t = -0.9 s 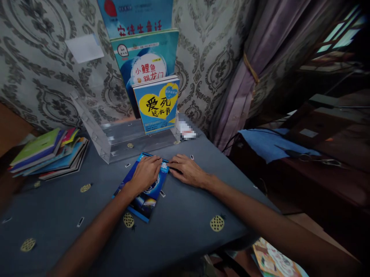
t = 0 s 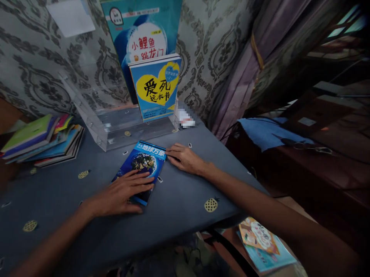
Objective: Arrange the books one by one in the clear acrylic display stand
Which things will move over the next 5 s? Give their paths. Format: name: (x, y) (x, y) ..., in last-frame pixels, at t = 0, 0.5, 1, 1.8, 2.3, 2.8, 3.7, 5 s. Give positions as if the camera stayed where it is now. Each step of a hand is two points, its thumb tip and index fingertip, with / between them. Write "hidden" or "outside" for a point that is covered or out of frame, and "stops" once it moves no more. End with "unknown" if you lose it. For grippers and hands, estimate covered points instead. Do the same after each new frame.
blue book with Earth cover: (140, 174) (144, 167) stops
left hand: (143, 206)/(156, 185) (162, 193)/(166, 179) (162, 193)/(164, 184) (160, 193)/(163, 185) (157, 195)/(160, 184) (137, 199)/(138, 183) (129, 214)/(135, 198) (127, 207)/(134, 195)
right hand: (168, 157)/(163, 157) (163, 153)/(157, 150) (171, 188)/(158, 183) (171, 193)/(160, 189) (169, 200)/(162, 194) (169, 197)/(165, 192) (167, 201)/(156, 197) (133, 156)/(130, 148)

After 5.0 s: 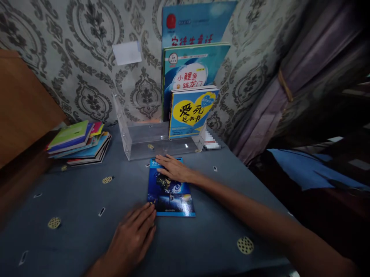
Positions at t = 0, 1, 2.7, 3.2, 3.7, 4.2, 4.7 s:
blue book with Earth cover: (170, 185) (173, 188) (174, 164) (174, 159) (191, 128) (193, 123) (192, 124)
left hand: (152, 225)/(158, 212) (156, 176)/(150, 170) unknown
right hand: (157, 170)/(153, 161) (174, 194)/(176, 171) (196, 174)/(195, 153) (195, 167)/(196, 147) (211, 137)/(216, 117) (208, 135)/(214, 113) (209, 134)/(217, 113)

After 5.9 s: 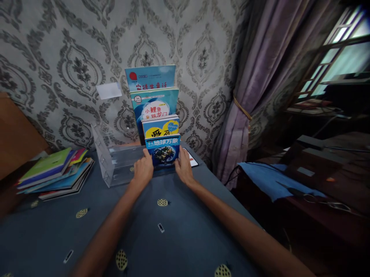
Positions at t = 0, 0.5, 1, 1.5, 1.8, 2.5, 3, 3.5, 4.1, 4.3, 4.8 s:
blue book with Earth cover: (164, 151) (164, 153) (167, 157) (165, 160) stops
lime green book: (46, 165) (46, 165) (46, 165) (46, 165) (50, 161) (48, 173) (72, 222) (129, 233) (135, 230) (135, 226) (136, 226)
left hand: (150, 156)/(146, 153) (149, 158)/(145, 152) (150, 161)/(144, 150) (94, 167)/(96, 162) (52, 163)/(46, 160) (50, 190)/(56, 180) (56, 255)/(75, 233) (99, 268)/(119, 254) (138, 238)/(146, 219) (162, 243)/(161, 219) (161, 242)/(165, 220)
right hand: (177, 160)/(177, 145) (176, 160)/(179, 146) (176, 163)/(180, 148) (178, 172)/(181, 157) (177, 177)/(178, 163) (176, 178)/(175, 166) (173, 181)/(171, 172) (160, 195)/(151, 190) (161, 196)/(150, 190) (165, 199)/(152, 193) (180, 224)/(163, 222)

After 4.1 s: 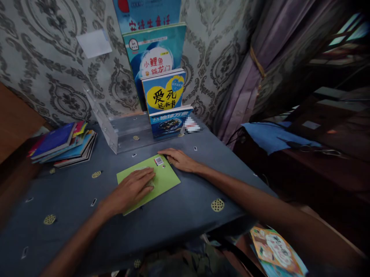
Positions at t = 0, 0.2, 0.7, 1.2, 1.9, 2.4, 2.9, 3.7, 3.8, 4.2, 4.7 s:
lime green book: (147, 182) (146, 180) (147, 180) (150, 178) (174, 171) (171, 169) (167, 175) (170, 170) (171, 170) (174, 168) (175, 167)
left hand: (150, 187)/(155, 175) (171, 189)/(168, 174) (170, 189)/(172, 174) (166, 193)/(173, 174) (162, 180)/(161, 162) (168, 178)/(165, 164) (165, 179)/(162, 165) (186, 179)/(184, 168) (193, 176)/(191, 169) (198, 173)/(193, 172) (199, 171)/(194, 172)
right hand: (167, 157)/(156, 153) (171, 159)/(158, 155) (185, 175)/(171, 175) (187, 177)/(173, 177) (190, 162)/(180, 157) (187, 155)/(180, 150) (207, 180)/(196, 172) (200, 176)/(192, 167) (202, 173)/(193, 165) (208, 167)/(197, 159) (209, 166)/(198, 157)

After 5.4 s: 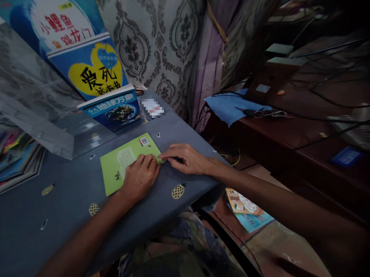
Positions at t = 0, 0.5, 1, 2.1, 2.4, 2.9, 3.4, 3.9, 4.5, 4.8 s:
lime green book: (131, 162) (133, 162) (140, 173) (131, 169) stops
left hand: (157, 164)/(155, 163) (129, 157)/(130, 151) (132, 187)/(130, 175) (128, 199)/(133, 182) (138, 193)/(140, 179) (151, 187)/(151, 183) (147, 186)/(150, 185) (149, 189)/(152, 184) (150, 190)/(154, 178) (136, 151)/(140, 147)
right hand: (168, 158)/(156, 159) (165, 164)/(163, 166) (139, 139)/(138, 143) (139, 139)/(134, 141) (152, 153)/(140, 157) (169, 173)/(149, 177) (168, 172)/(149, 172) (166, 176)/(156, 187) (171, 188)/(155, 189) (173, 186)/(156, 190)

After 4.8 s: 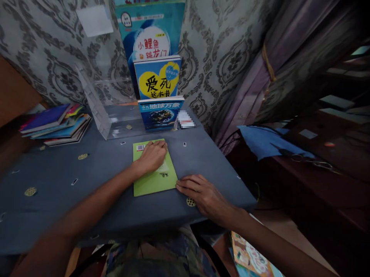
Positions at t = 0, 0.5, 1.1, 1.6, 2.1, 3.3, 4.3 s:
left hand: (163, 150)/(166, 149) (147, 148)/(151, 146) (136, 150)/(139, 146) (136, 150)/(139, 146) (136, 155)/(139, 153) (172, 191)/(180, 186) (169, 154)/(172, 150)
right hand: (189, 194)/(173, 190) (189, 192)/(172, 190) (174, 176)/(162, 174) (164, 157)/(159, 147) (180, 191)/(168, 185) (184, 197)/(171, 188) (185, 197)/(173, 189)

